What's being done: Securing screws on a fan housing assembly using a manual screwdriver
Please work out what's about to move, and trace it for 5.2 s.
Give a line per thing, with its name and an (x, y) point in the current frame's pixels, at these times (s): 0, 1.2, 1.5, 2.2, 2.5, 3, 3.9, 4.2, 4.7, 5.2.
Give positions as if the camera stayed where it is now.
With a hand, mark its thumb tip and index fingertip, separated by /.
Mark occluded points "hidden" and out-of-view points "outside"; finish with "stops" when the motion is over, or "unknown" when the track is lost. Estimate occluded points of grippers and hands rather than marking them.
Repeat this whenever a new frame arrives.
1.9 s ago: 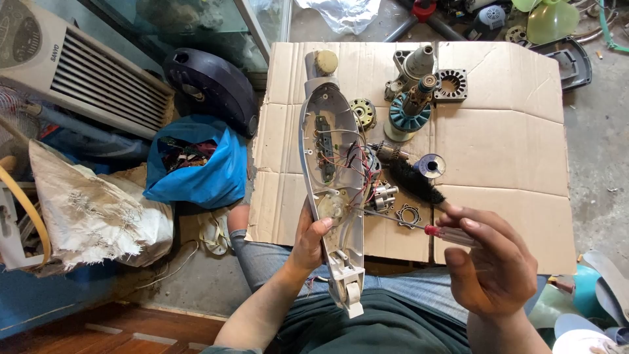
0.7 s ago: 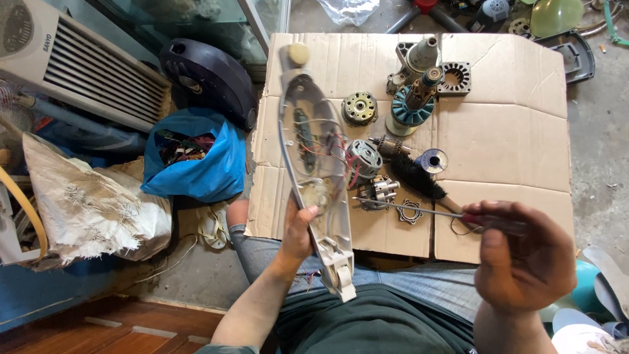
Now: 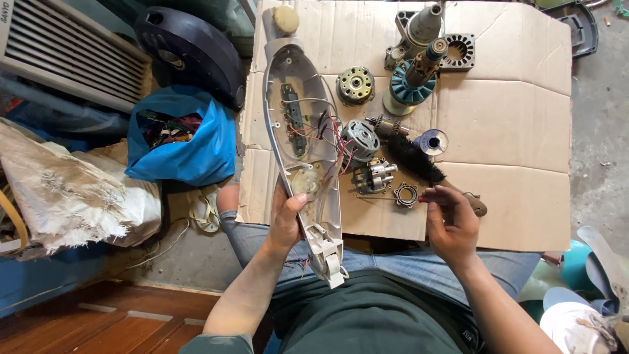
grey plastic fan housing: (306, 152) (309, 153) (310, 153) (332, 159) (332, 159) (333, 160) (334, 161) stops
red-collared screwdriver: (415, 200) (421, 201) (422, 201) (448, 227) (426, 221) (422, 221) (422, 224) (423, 224) (401, 213) (402, 210)
clear plastic gear cover: (305, 183) (308, 183) (309, 184) (324, 193) (325, 194) (325, 195) (326, 197) (326, 197) (332, 197) (331, 196)
left hand: (307, 193)/(300, 160) (311, 197)/(304, 161) (313, 197)/(306, 160) (322, 218)/(325, 166) (322, 217)/(323, 164) (323, 217)/(326, 163) (325, 220)/(325, 166) (324, 219)/(325, 165) (330, 220)/(329, 172) (333, 219)/(330, 171)
right hand: (433, 201)/(438, 188) (431, 200)/(441, 192) (433, 198)/(443, 189) (511, 259)/(531, 244) (465, 241)/(491, 233) (460, 245)/(488, 234) (462, 246)/(489, 235) (462, 244)/(490, 234) (475, 250)/(490, 240) (512, 230)/(474, 248)

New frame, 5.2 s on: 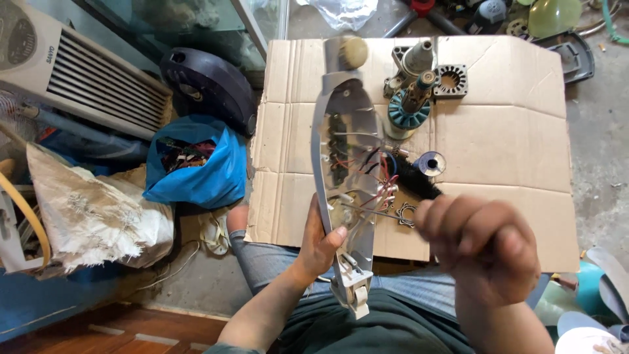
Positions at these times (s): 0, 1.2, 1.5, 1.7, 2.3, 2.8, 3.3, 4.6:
red-collared screwdriver: (405, 219) (420, 245) (420, 238) (414, 251) (418, 238) (425, 241) (429, 233) (432, 227)
right hand: (505, 235)/(472, 253) (458, 280)/(460, 268) (460, 263)/(480, 253) (453, 280)/(467, 265) (465, 263)/(468, 256) (448, 268)/(473, 257) (464, 257)/(488, 231) (457, 243)/(479, 235)

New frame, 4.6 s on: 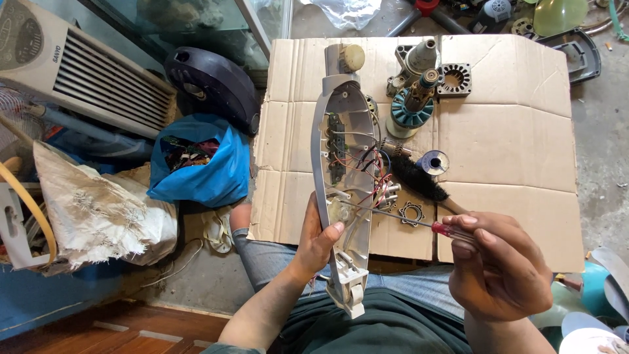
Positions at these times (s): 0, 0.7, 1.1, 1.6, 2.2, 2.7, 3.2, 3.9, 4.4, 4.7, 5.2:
grey plastic fan housing: (345, 181) (337, 179) (340, 174) (340, 174) (341, 175) (341, 174) (342, 174) (342, 173) (342, 172) (354, 177) (360, 179)
red-collared screwdriver: (433, 226) (472, 218) (426, 212) (432, 209) (434, 210) (422, 209) (429, 212) (428, 215) (483, 221) (444, 251) (403, 252)
clear plastic gear cover: (339, 209) (333, 207) (336, 207) (336, 207) (336, 207) (337, 208) (337, 208) (337, 207) (335, 207) (347, 211) (352, 214)
left hand: (339, 229)/(337, 186) (334, 225)/(334, 186) (337, 220)/(335, 191) (338, 220)/(336, 193) (337, 222)/(336, 197) (339, 222)/(337, 196) (338, 222)/(336, 193) (340, 221)/(337, 195) (336, 230)/(334, 184) (338, 224)/(346, 184) (337, 218)/(350, 181)
right hand: (458, 243)/(479, 234) (507, 218)/(526, 204) (439, 206)/(442, 197) (449, 202)/(452, 193) (448, 202)/(451, 195) (431, 203)/(438, 196) (438, 202)/(446, 199) (434, 207)/(442, 204) (539, 226)/(533, 214) (617, 296)/(560, 286) (533, 324)/(478, 320)

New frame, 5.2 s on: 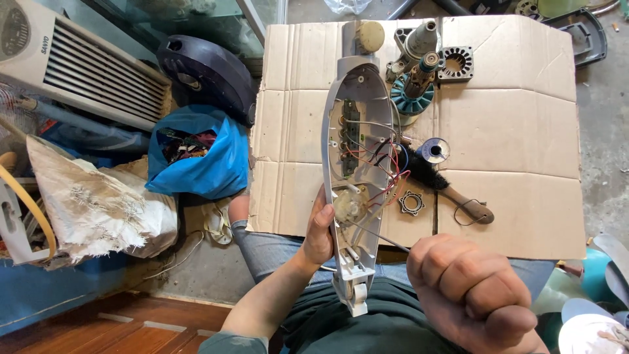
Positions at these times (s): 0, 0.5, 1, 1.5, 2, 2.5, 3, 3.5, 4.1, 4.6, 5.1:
grey plastic fan housing: (357, 169) (356, 170) (354, 167) (360, 172) (364, 176) (346, 175) stops
red-collared screwdriver: (398, 246) (397, 248) (402, 251) (389, 236) (385, 238) (416, 243) (418, 242) (412, 250) (415, 250) (411, 240) (413, 243)
left hand: (334, 210)/(347, 171) (334, 210)/(346, 172) (345, 209)/(347, 180) (338, 194)/(354, 181) (350, 205)/(354, 196) (327, 196)/(343, 176) (331, 197)/(344, 185) (329, 198)/(344, 187) (332, 201)/(346, 182) stops
right hand: (533, 323)/(476, 314) (531, 325)/(474, 318) (530, 324)/(469, 320) (478, 284)/(471, 292) (455, 260)/(441, 263) (417, 272)/(435, 250) (438, 256)/(441, 243) (445, 272)/(474, 267) (438, 267)/(455, 252) (439, 267)/(456, 251) (429, 271)/(450, 251)

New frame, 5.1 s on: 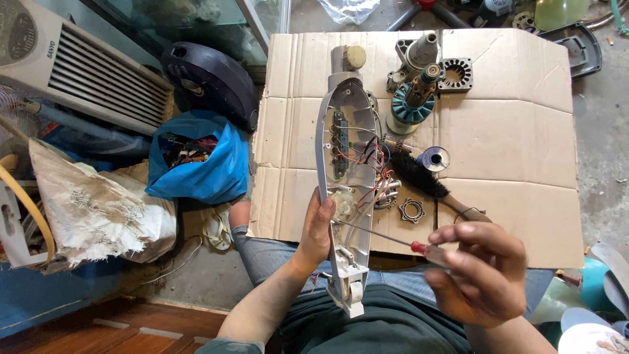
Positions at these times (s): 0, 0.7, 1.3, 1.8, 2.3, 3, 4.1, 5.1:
red-collared screwdriver: (414, 246) (418, 239) (449, 235) (433, 231) (447, 232) (445, 227) (435, 218) (463, 233)
clear plastic gear cover: (342, 205) (340, 204) (340, 203) (344, 202) (339, 202) (337, 205) (349, 209) (377, 247)
left hand: (331, 201)/(345, 185) (329, 200)/(343, 187) (330, 200)/(341, 194) (336, 195)/(342, 201) (331, 192)/(339, 201) (325, 197)/(335, 202) (332, 198)/(327, 170) (323, 204)/(345, 182)
right hand: (429, 273)/(450, 254) (436, 258)/(460, 239) (512, 268)/(547, 254) (348, 222)/(349, 218) (362, 223)/(362, 218) (389, 226)/(390, 227) (343, 225)/(363, 201) (373, 265)/(367, 206)

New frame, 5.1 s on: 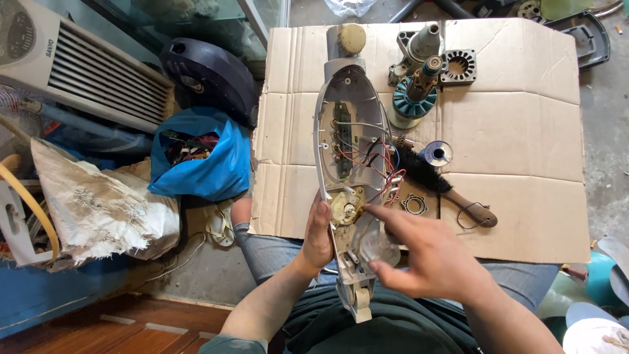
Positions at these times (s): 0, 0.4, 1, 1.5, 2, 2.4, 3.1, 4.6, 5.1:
left hand: (323, 204)/(346, 180) (330, 206)/(346, 175) stops
right hand: (374, 265)/(368, 205) (365, 264)/(366, 202) (363, 259)/(362, 195) (362, 257)/(365, 193) (361, 255)/(369, 193) (362, 257)/(369, 196) (363, 257)/(370, 197) (359, 255)/(370, 194) (355, 261)/(367, 195)

